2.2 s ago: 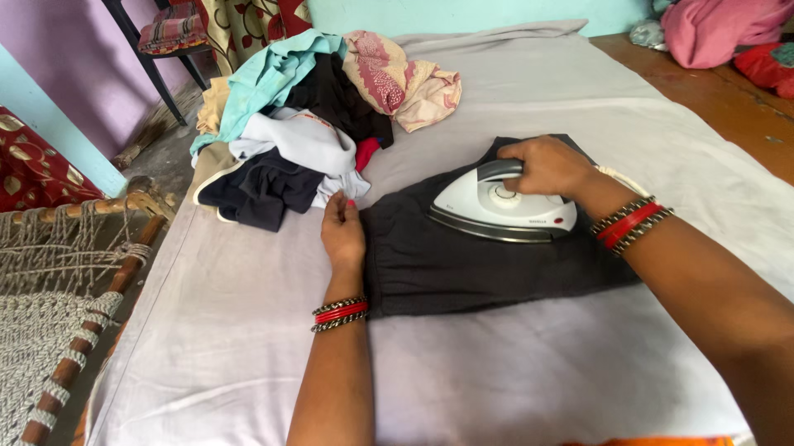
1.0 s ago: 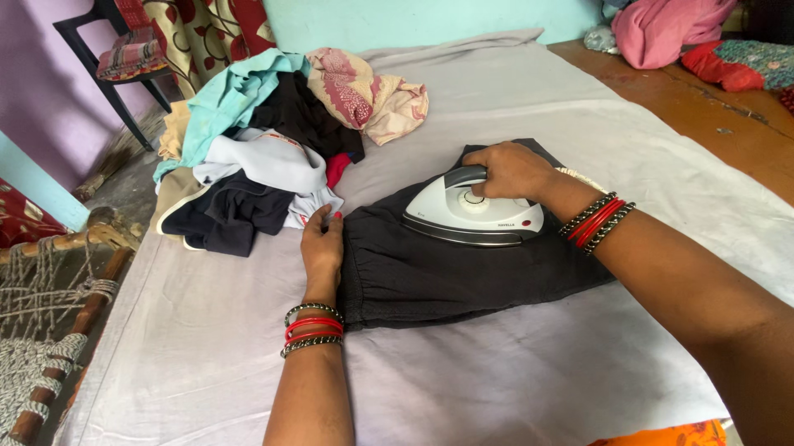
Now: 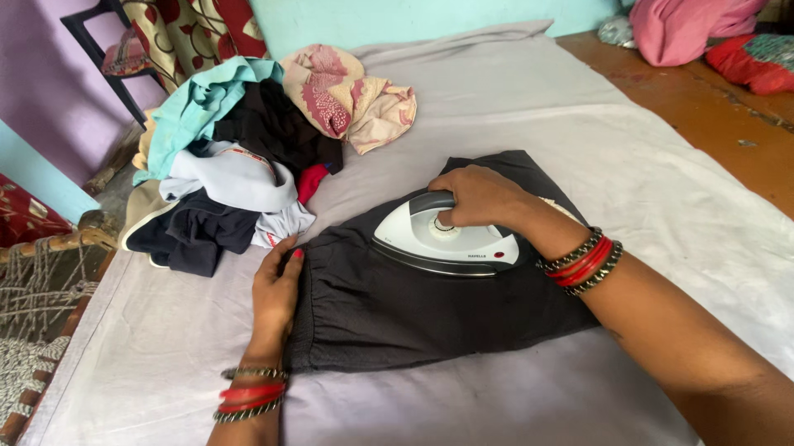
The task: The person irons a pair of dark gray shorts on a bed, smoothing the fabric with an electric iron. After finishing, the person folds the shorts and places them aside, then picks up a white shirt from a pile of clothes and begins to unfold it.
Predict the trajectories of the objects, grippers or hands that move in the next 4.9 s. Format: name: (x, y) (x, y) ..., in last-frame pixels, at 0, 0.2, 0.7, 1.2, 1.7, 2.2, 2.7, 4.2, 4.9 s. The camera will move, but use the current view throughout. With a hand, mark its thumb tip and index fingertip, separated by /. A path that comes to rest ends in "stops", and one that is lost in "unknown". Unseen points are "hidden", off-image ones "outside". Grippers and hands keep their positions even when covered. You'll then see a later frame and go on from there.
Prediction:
white and gray electric iron: (447, 239) (446, 241) (448, 235) (446, 242) (463, 236) (435, 250) (430, 242) (431, 237) (492, 215)
left hand: (297, 254)/(294, 238) (296, 256)/(291, 240) (293, 259)/(289, 242) (300, 250)/(296, 244) (334, 254)/(322, 239) (298, 266)/(287, 240) (314, 265)/(274, 227) (357, 233)/(356, 215) (355, 224)/(355, 208)
right hand: (445, 224)/(434, 201) (444, 224)/(432, 195) (449, 219)/(439, 190) (452, 228)/(438, 203) (463, 221)/(459, 206) (434, 231)/(427, 217) (430, 227)/(425, 209) (436, 217)/(425, 187) (495, 196)/(490, 173)

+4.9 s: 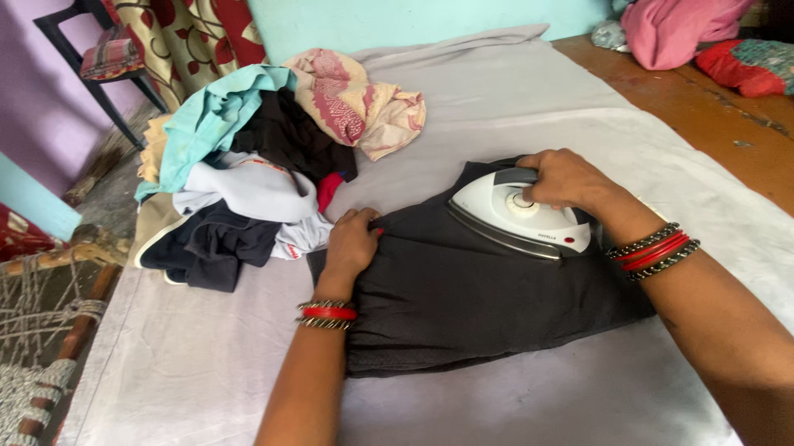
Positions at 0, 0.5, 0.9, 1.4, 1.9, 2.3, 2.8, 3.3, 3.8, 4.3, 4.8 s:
white and gray electric iron: (521, 217) (510, 265) (510, 298) (483, 264) (547, 212) (566, 192) (571, 194) (583, 247) (537, 288) (466, 278) (449, 285)
left hand: (377, 230)/(376, 214) (380, 235)/(377, 212) (380, 234)/(378, 219) (376, 232)/(375, 219) (376, 234)/(374, 219) (377, 235)/(374, 219) (378, 235)/(376, 218) (382, 234)/(382, 217) (373, 231)/(376, 217) (353, 225)/(354, 217) (358, 230)/(360, 220)
right hand: (525, 198)/(517, 175) (509, 249)/(497, 238) (512, 277)/(492, 265) (487, 246)/(468, 219) (555, 194)/(547, 165) (579, 171)/(575, 146) (587, 175)/(579, 165) (584, 230)/(570, 216) (543, 271)/(533, 260) (467, 260)/(454, 244) (452, 272)/(431, 257)

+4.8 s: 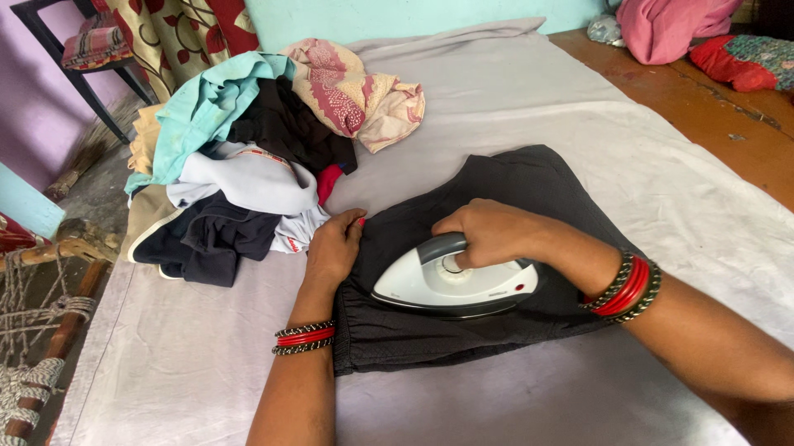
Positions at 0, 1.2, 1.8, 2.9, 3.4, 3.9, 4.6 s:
white and gray electric iron: (454, 278) (555, 185) (623, 170) (684, 186) stops
dark gray shorts: (478, 322) (478, 322) (478, 322) (478, 322) (498, 269) (524, 251) (543, 221)
left hand: (360, 221)/(362, 211) (435, 282)/(420, 224) (438, 282)/(423, 226) (380, 236)/(374, 208) (337, 256)/(318, 231) (358, 210)/(340, 166) (637, 290)/(617, 209)
right hand: (459, 264)/(437, 249) (567, 166)/(561, 141) (633, 152)/(637, 150) (552, 183)/(553, 173) (332, 394)/(312, 342) (403, 317)/(371, 292) (658, 239)/(647, 222)

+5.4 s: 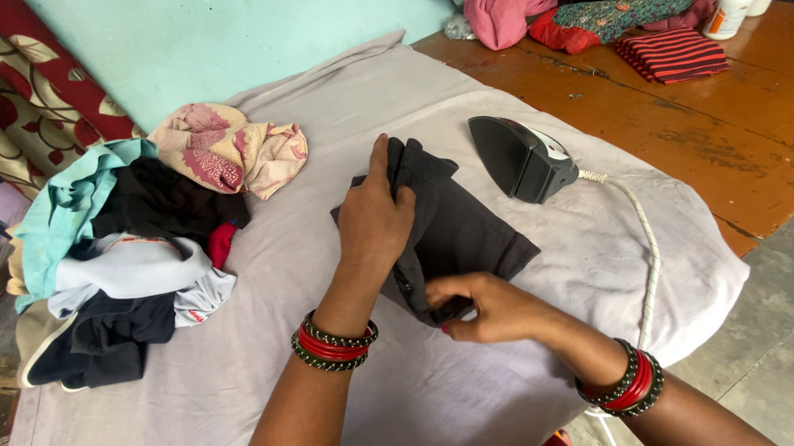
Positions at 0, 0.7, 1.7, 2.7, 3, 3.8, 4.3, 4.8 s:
dark gray shorts: (440, 235) (415, 229) (430, 247) (697, 134) (689, 133) hidden hidden hidden
left hand: (400, 191)/(377, 135) (460, 267)/(462, 243) (380, 245)/(373, 249) (557, 172)/(553, 137) (511, 242)/(518, 210) (187, 389)/(205, 372) (173, 251)/(113, 217) (144, 198)/(120, 187)
right hand: (449, 333)/(422, 292) (501, 231)/(486, 233) (456, 208)/(476, 197) (729, 160)/(760, 153) (751, 131)/outside (361, 192)/(355, 172) (351, 271)/(343, 251) (351, 276)/(346, 259)

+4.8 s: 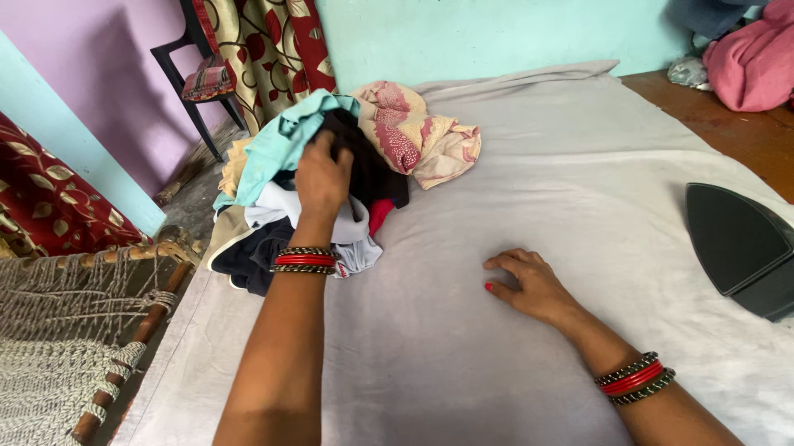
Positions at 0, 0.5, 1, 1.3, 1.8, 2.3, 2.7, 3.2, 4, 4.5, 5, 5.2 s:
black garment with blue stripes: (360, 161) (369, 159) (513, 223) (532, 241) (517, 258) (496, 176) stops
white shirt with red logo: (345, 225) (345, 225) (345, 225) (345, 225) (345, 225) (338, 184) (399, 105) (454, 244) (689, 267) (668, 212) (503, 242) (523, 273)
left hand: (347, 151)/(332, 136) (439, 127)/(436, 111) (550, 265)/(547, 228) (490, 274)/(484, 265) (379, 224)/(373, 183) (321, 135)/(304, 141) outside (709, 293)/(675, 227) (352, 221)/(326, 182) (643, 321)/(609, 214) (365, 199)/(366, 195) (382, 286)/(361, 270)
right hand: (489, 289)/(487, 270) (492, 276)/(507, 232) (555, 232)/(541, 232) (535, 235)/(526, 244) (554, 260)/(557, 256) (476, 176)/(476, 143) (411, 246)/(419, 193) (515, 141)/(508, 122) (566, 87)/(558, 78) (597, 68)/(588, 67) outside outside

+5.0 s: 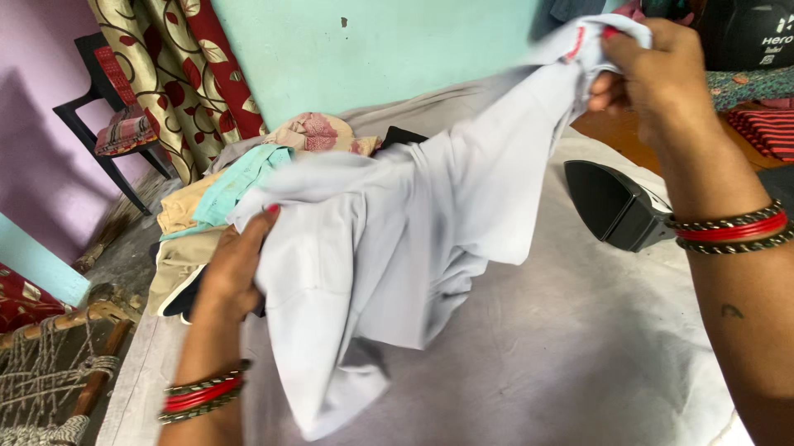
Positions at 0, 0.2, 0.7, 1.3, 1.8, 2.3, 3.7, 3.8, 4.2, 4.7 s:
white shirt with red logo: (416, 229) (442, 256) (439, 205) (423, 287) (433, 296) (450, 309) (443, 278) (440, 276) stops
left hand: (295, 213)/(299, 212) (327, 291)/(307, 282) (282, 271)/(293, 253) (398, 329)/(389, 274) (381, 307)/(373, 298) (385, 342)/(384, 320) (425, 262)/(416, 259) (439, 287)/(423, 272) (446, 291)/(430, 270) (421, 269)/(426, 268)
right hand: (610, 37)/(594, 47) (610, 57)/(600, 71) (621, 179)/(612, 172) (454, 293)/(422, 274) (488, 402)/(452, 386) (429, 343)/(435, 328) (461, 257)/(461, 259) (464, 261)/(468, 265) (460, 280)/(470, 270) (439, 264)/(444, 261)

